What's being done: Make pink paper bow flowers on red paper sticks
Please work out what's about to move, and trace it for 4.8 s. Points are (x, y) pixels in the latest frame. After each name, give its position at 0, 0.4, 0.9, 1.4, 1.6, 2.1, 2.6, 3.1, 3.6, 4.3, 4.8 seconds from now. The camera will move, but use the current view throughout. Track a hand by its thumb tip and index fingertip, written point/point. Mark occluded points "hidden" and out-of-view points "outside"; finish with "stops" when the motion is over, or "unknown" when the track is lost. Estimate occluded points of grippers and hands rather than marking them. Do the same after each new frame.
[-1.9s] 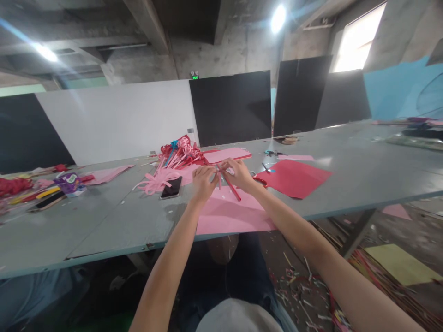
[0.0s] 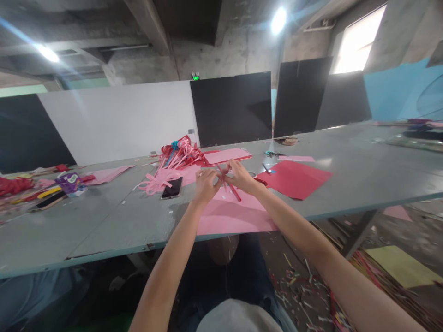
pink paper strip: (221, 174) (219, 172) (218, 170) (218, 166) (218, 165) (222, 167) (221, 171) (218, 171) stops
left hand: (221, 178)/(221, 179) (214, 171)/(213, 174) (214, 172)/(214, 174) (200, 170)/(204, 175) (205, 171)/(205, 177) (219, 172)/(219, 171) (221, 174)/(221, 172) (219, 175)/(218, 173) (218, 176)/(218, 175) (217, 175)/(220, 171) (217, 173)/(220, 167)
right hand: (222, 175)/(227, 172) (219, 177)/(221, 165) (225, 172)/(222, 170) (232, 158)/(235, 162) (233, 159)/(237, 162) (229, 167)/(233, 167) (224, 170)/(223, 173) (219, 171)/(221, 176) (219, 173)/(221, 177) unknown

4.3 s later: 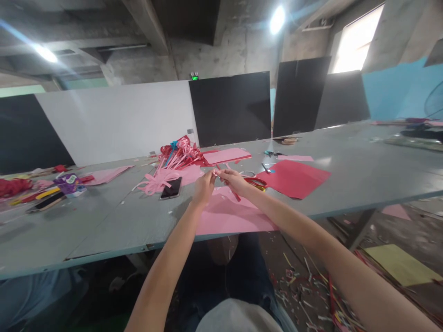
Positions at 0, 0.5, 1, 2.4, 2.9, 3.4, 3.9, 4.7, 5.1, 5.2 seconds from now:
left hand: (216, 175)/(218, 171) (216, 173)/(219, 167) (216, 173)/(219, 167) (207, 173)/(206, 179) (219, 173)/(214, 164) (216, 171)/(214, 165) (215, 173)/(216, 169) (215, 171)/(213, 171) (213, 168)/(209, 171) (211, 168)/(207, 166)

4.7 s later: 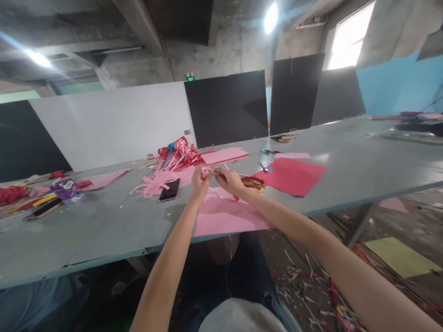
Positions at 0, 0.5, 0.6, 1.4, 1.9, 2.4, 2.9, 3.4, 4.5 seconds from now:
pink paper strip: (210, 172) (217, 166) (216, 165) (213, 170) (212, 168) (211, 175) (212, 176) (212, 177) (214, 173)
left hand: (213, 171)/(211, 172) (211, 168)/(207, 172) (209, 168)/(205, 167) (217, 177)/(215, 172) (204, 169)/(199, 174) (207, 182)/(208, 181) (210, 181)/(210, 182) (210, 181)/(209, 182) (213, 170)/(211, 176)
right hand: (217, 175)/(214, 175) (231, 160)/(232, 167) (236, 163)/(236, 167) (220, 170)/(222, 164) (220, 167)/(222, 164) (216, 175)/(219, 163) (215, 178)/(217, 165) (215, 179)/(216, 168) (216, 174)/(222, 159)

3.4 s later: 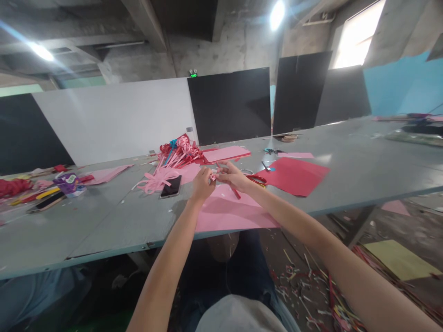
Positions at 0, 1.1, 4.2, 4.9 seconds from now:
left hand: (211, 178)/(210, 180) (215, 167)/(213, 173) (217, 170)/(215, 171) (218, 173)/(218, 172)
right hand: (217, 177)/(218, 165) (217, 172)/(224, 157) (220, 170)/(221, 167) (223, 170)/(222, 166)

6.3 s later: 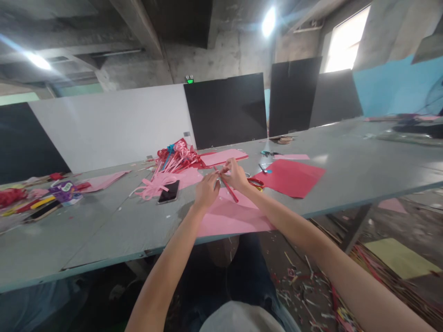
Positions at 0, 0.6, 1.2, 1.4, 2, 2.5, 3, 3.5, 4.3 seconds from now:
left hand: (217, 182)/(222, 174) (217, 178)/(220, 173) (216, 177)/(217, 176) (214, 178)/(216, 177) stops

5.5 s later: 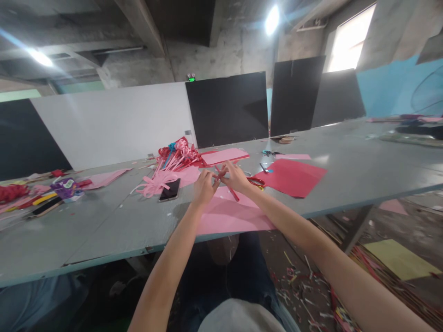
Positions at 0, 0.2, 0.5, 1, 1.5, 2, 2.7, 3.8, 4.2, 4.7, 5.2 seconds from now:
right hand: (223, 177)/(221, 171) (223, 177)/(220, 171) (222, 177)/(219, 171) (222, 176)/(220, 171) (222, 176)/(220, 172) (220, 177)/(218, 172) (223, 169)/(218, 164) (220, 178)/(217, 180) (221, 178)/(219, 181) (226, 183)/(224, 186) (225, 170)/(224, 176)

